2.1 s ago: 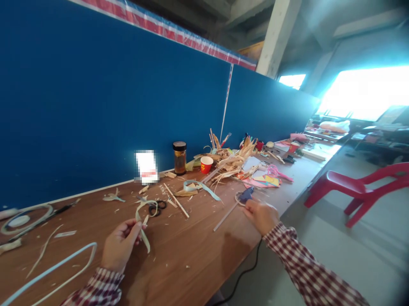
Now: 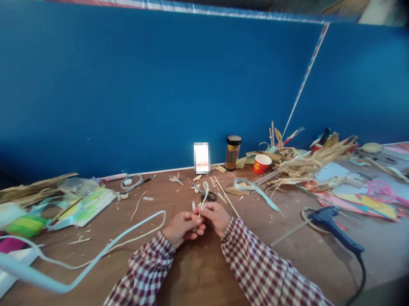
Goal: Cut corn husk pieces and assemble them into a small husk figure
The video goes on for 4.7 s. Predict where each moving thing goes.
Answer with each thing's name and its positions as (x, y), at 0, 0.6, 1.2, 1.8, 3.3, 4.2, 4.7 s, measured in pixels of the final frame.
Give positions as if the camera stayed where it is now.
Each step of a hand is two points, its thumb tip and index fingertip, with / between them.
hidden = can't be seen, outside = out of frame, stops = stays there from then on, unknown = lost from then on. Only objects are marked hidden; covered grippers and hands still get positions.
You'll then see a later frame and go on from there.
pale corn husk strip figure: (202, 205) (205, 206) (206, 204) (206, 202) (189, 212) (192, 205) (190, 209)
left hand: (203, 219)/(201, 223) (207, 223)/(206, 226) (209, 225)/(201, 224) (198, 208)/(200, 208) (171, 195)/(179, 194) (195, 206)/(194, 204) (186, 202)/(185, 201)
right hand: (199, 208)/(196, 211) (201, 206)/(207, 211) (202, 206)/(209, 210) (202, 205)/(207, 208) (193, 226)/(194, 220) (195, 215)/(198, 214) (193, 221)/(197, 218)

